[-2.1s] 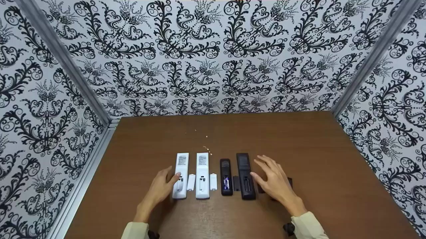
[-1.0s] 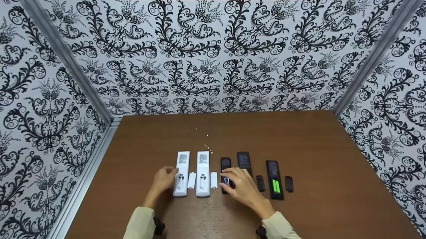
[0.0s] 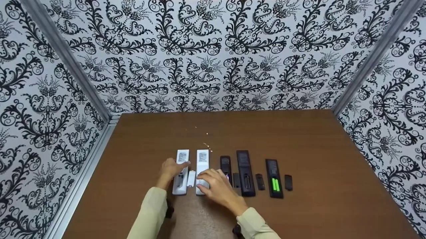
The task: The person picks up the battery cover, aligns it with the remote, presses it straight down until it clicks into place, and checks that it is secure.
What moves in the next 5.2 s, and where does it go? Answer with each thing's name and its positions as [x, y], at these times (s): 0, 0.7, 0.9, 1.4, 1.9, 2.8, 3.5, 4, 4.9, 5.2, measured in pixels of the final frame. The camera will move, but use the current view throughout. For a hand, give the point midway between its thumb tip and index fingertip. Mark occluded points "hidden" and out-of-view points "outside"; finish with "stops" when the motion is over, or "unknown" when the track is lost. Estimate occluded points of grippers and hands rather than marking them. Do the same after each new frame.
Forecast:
white battery cover: [191, 179] [191, 179] [191, 179] [191, 179] [191, 179] [190, 174] [188, 175] [187, 172] [183, 174] [181, 178]
right hand: [198, 184] [192, 182] [191, 182] [189, 181] [189, 182] [191, 182] [188, 183] [187, 171] [185, 168] [183, 171]

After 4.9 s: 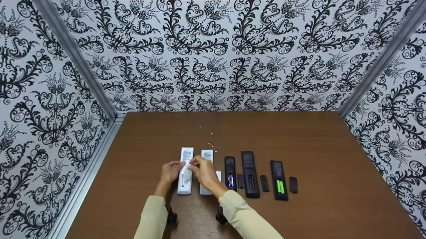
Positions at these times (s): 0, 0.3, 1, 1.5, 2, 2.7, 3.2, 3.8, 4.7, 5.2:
right hand: [190, 168] [187, 170] [186, 173] [185, 175] [187, 173] [189, 171] [189, 171] [189, 172] [190, 175] [201, 179]

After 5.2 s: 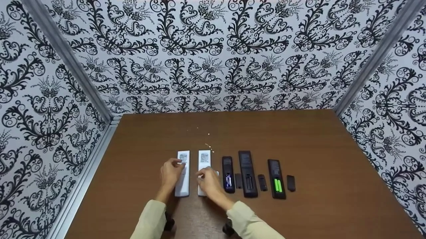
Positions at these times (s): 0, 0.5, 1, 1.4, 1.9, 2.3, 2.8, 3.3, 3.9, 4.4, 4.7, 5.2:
white battery cover: [217, 175] [217, 175] [215, 177] [215, 176] [214, 176] [214, 176] [216, 171] [211, 170] [209, 170] [206, 178] stops
left hand: [184, 165] [198, 166] [205, 165] [207, 167] [207, 167] [205, 169] [203, 165] stops
right hand: [199, 180] [213, 184] [215, 187] [216, 187] [215, 186] [216, 186] [214, 180] [216, 179] [209, 170] [205, 170] stops

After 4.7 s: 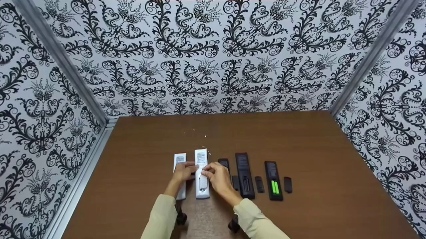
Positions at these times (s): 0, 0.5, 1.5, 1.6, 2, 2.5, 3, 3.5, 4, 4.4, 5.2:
left hand: [198, 167] [198, 167] [198, 167] [198, 167] [198, 167] [198, 167] [199, 167] [199, 171] [199, 171] [198, 171] [214, 168]
right hand: [203, 173] [201, 175] [202, 177] [203, 175] [205, 173] [205, 173] [204, 174] [203, 175] [202, 176] [204, 175] [226, 179]

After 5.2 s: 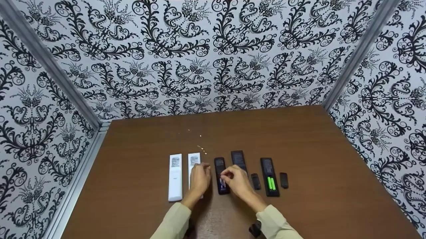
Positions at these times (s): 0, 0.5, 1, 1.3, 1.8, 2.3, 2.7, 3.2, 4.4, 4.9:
black battery cover: [232, 181] [232, 181] [232, 180] [232, 179] [231, 178] [231, 173] [226, 175] [225, 174] [223, 182] [223, 182]
left hand: [210, 168] [221, 168] stops
right hand: [222, 178] [232, 186] [234, 189] [235, 189] [232, 185] [232, 181] [229, 183] [229, 174] [222, 175] [222, 175]

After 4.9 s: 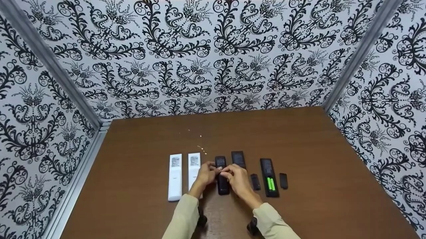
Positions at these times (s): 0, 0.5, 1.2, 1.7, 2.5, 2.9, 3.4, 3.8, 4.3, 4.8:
left hand: [220, 168] [220, 169] [220, 169] [220, 169] [220, 168] [219, 169] [219, 169] [219, 167] [229, 165] [239, 164]
right hand: [222, 175] [222, 176] [223, 175] [225, 173] [224, 172] [223, 173] [223, 174] [228, 175] [246, 181] [254, 186]

